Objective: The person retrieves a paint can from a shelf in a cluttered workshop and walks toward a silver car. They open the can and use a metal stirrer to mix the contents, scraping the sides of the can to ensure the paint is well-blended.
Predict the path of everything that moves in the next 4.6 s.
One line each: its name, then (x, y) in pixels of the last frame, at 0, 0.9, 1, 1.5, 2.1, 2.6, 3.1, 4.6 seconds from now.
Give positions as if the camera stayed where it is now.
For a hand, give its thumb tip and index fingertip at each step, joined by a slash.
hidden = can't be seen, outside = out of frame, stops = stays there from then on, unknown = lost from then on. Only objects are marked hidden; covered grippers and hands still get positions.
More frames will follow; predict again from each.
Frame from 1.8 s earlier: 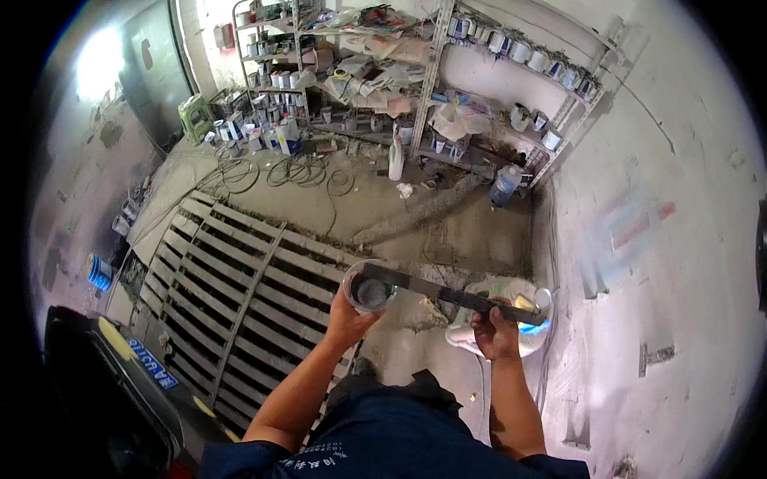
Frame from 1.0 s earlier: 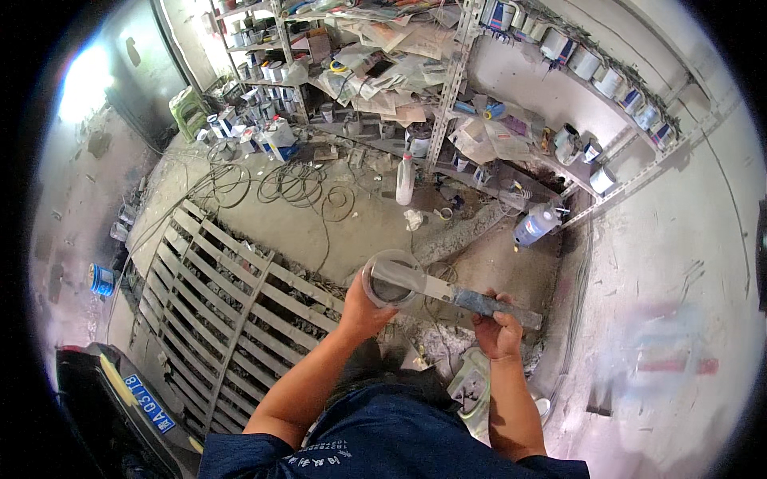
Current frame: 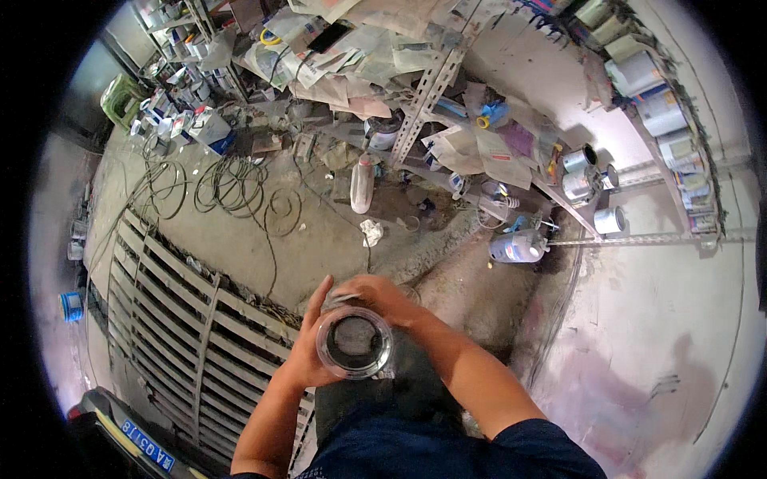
clear plastic mixing cup: (355, 342) (311, 252) (309, 250) (305, 268) (298, 280) (293, 274) (294, 266) (297, 277)
flat metal stirrer: (343, 298) (315, 235) (314, 231) (305, 250) (300, 260) (301, 253) (303, 246) (297, 259)
blue and white paint can without a handle: (433, 159) (427, 157) (433, 157) (420, 171) (398, 192) (410, 185) (428, 157) (425, 161)
white paint can with grey pouring lid: (459, 183) (459, 183) (459, 183) (459, 183) (459, 183) (459, 183) (459, 183) (360, 218)
left hand: (363, 372)/(350, 303) (328, 253)/(294, 246) (323, 248)/(293, 243) (318, 265)/(290, 265) (309, 273)/(284, 276) (302, 270)/(281, 270) (302, 261)/(283, 259) (311, 273)/(284, 276)
right hand: (346, 316)/(337, 296) (432, 166)/(441, 154) (431, 159)/(444, 147) (424, 171)/(438, 150) (405, 175)/(410, 182) (414, 183)/(432, 169) (430, 159)/(442, 156) (385, 226)/(378, 209)

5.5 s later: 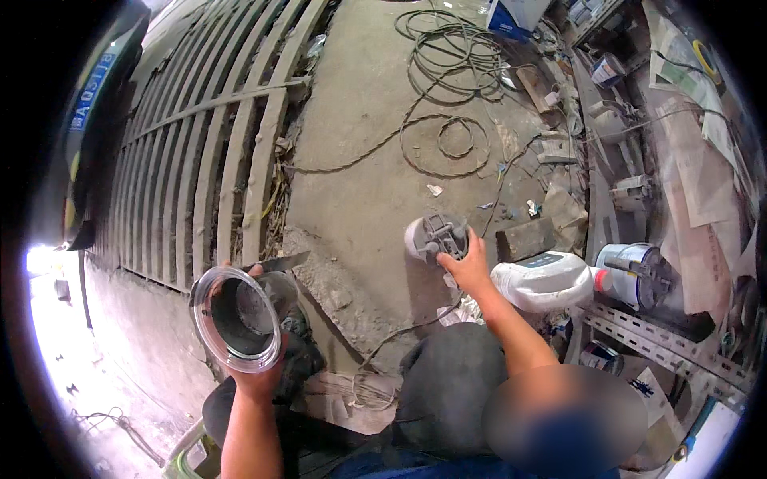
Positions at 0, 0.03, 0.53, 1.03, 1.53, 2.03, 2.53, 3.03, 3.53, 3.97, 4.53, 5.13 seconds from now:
clear plastic mixing cup: (242, 315) (241, 315) (253, 309) (272, 303) (256, 296) (203, 269) (99, 255) (72, 158) (165, 54) (195, 18) (179, 38) (162, 65)
flat metal stirrer: (270, 266) (269, 264) (271, 256) (306, 255) (285, 245) (230, 222) (134, 207) (146, 127) (243, 66) (267, 40) (249, 51) (240, 82)
white paint can with grey pouring lid: (436, 238) (436, 238) (441, 279) (444, 295) (443, 249) (432, 245) (401, 226) (396, 236) (391, 243) (400, 234) (398, 232) (391, 239)
left hand: (287, 326)/(218, 279) (288, 326)/(219, 277) (303, 326)/(227, 261) (318, 327)/(245, 258) (307, 315)/(230, 247) (234, 288)/(182, 230) (87, 229)/(106, 218) (95, 156)/(88, 147) (184, 29)/(171, 36) (199, 4)/(197, 10) (174, 18)/(186, 25) (170, 35)/(177, 42)
right hand: (442, 254)/(466, 231) (443, 258)/(468, 233) (448, 310)/(472, 278) (443, 336)/(468, 315) (468, 263)/(467, 259) (464, 230)/(454, 238) (391, 240)/(434, 241) (377, 259)/(400, 274) (370, 270)/(395, 290) (379, 256)/(398, 281) (373, 251)/(398, 278) (363, 262)/(395, 288)

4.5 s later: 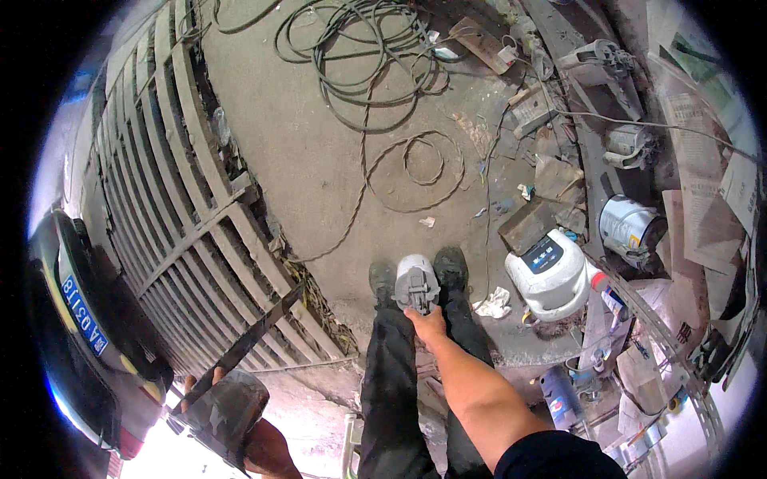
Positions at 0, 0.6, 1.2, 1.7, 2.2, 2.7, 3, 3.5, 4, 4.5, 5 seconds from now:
clear plastic mixing cup: (222, 416) (210, 402) (214, 381) (216, 400) (218, 403) (219, 404) (223, 401) (236, 386) (219, 371) (282, 382) (421, 426)
flat metal stirrer: (240, 348) (244, 336) (260, 315) (251, 329) (253, 332) (253, 332) (254, 334) (265, 329) (265, 306) (362, 312) (460, 364)
white paint can with grey pouring lid: (416, 284) (412, 283) (411, 284) (415, 281) (417, 276) (416, 280) (419, 280) (416, 279) (423, 277) (513, 349) (594, 346)
left hand: (209, 425)/(193, 390) (190, 396)/(180, 368) (179, 363)/(181, 331) (184, 395)/(191, 360) (189, 409)/(203, 370) (177, 414)/(197, 371) (176, 412)/(201, 367) (179, 407)/(213, 352) (178, 377)/(207, 322) (269, 393)/(283, 316) (435, 431)/(420, 383)
right hand: (406, 311)/(432, 307) (402, 313)/(434, 309) (397, 312)/(426, 308) (419, 287)/(437, 289) (399, 296)/(431, 275) (405, 305)/(433, 283) (407, 305)/(434, 284) (403, 304)/(432, 284) (405, 294)/(436, 276) (507, 382)/(540, 356) (599, 357)/(597, 365)

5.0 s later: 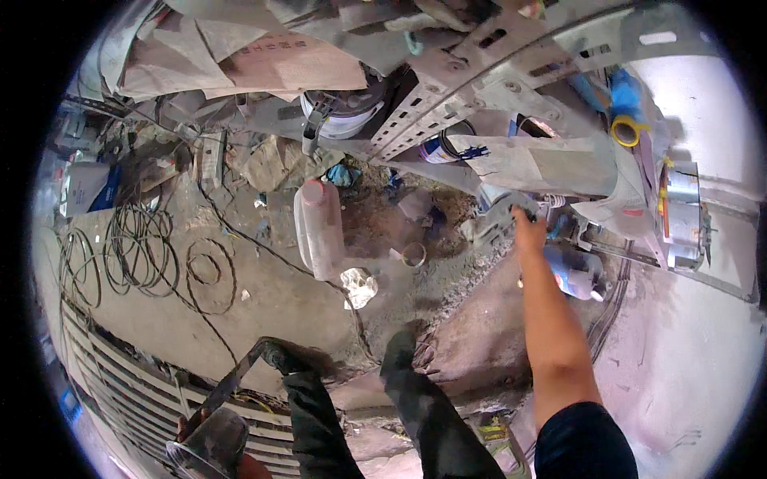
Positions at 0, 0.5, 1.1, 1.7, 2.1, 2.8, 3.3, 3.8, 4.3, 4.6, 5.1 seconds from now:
clear plastic mixing cup: (212, 445) (243, 460) (219, 440) (244, 430) (240, 431) (232, 432) (207, 450) (120, 474) hidden hidden outside
flat metal stirrer: (223, 389) (244, 400) (224, 380) (254, 372) (251, 370) (239, 374) (206, 392) (98, 425) hidden outside (509, 459)
white paint can with grey pouring lid: (503, 206) (508, 198) (446, 233) (409, 265) (399, 276) (501, 182) hidden hidden hidden hidden hidden
left hand: (200, 443)/(196, 416) (230, 455)/(215, 427) (222, 435)/(201, 411) (242, 421)/(213, 402) (240, 420)/(206, 401) (231, 421)/(189, 405) (213, 440)/(163, 421) unknown
right hand: (519, 209)/(538, 213) (517, 186)/(536, 184) (445, 257)/(468, 249) (419, 234)/(430, 221) (424, 257)/(425, 265) (511, 205)/(526, 188) (455, 302)/(466, 301) unknown

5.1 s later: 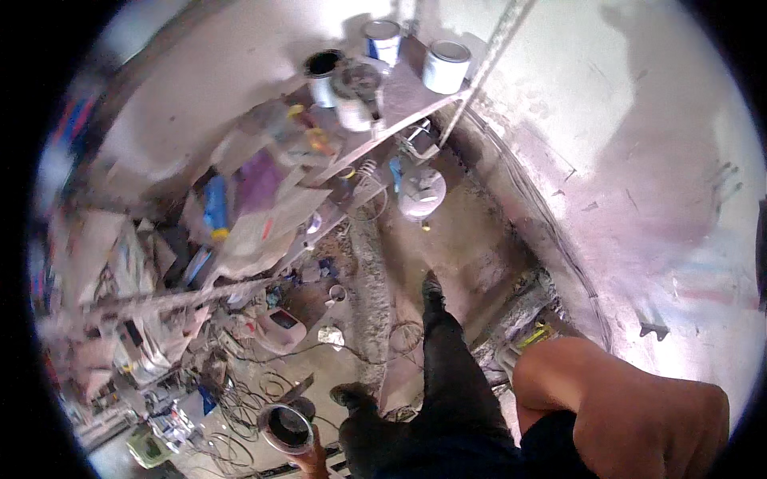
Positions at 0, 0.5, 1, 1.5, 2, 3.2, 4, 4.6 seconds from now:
clear plastic mixing cup: (289, 426) (371, 349) hidden hidden hidden hidden hidden hidden
flat metal stirrer: (295, 392) (375, 311) hidden hidden hidden hidden hidden hidden
left hand: (312, 426)/(262, 422) (403, 348)/(346, 337) unknown

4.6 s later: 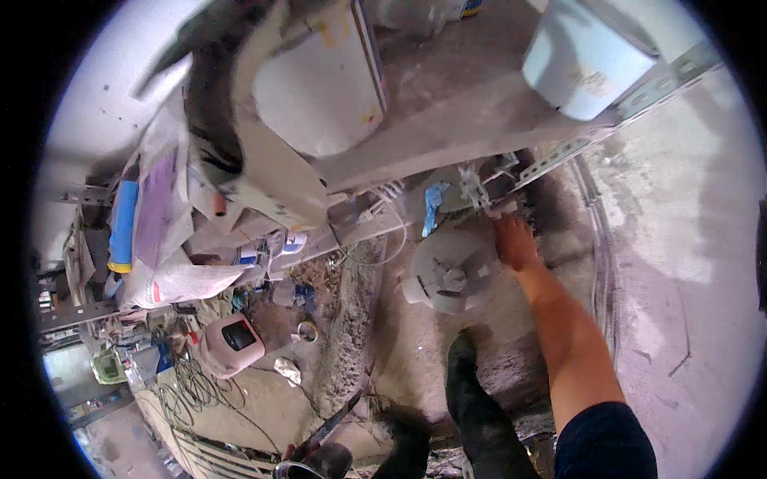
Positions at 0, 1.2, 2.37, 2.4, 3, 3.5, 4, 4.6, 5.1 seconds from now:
right hand: (500, 239)/(496, 221) (530, 363)/(534, 343) (631, 339)/(631, 314) (658, 328)/(656, 300) unknown

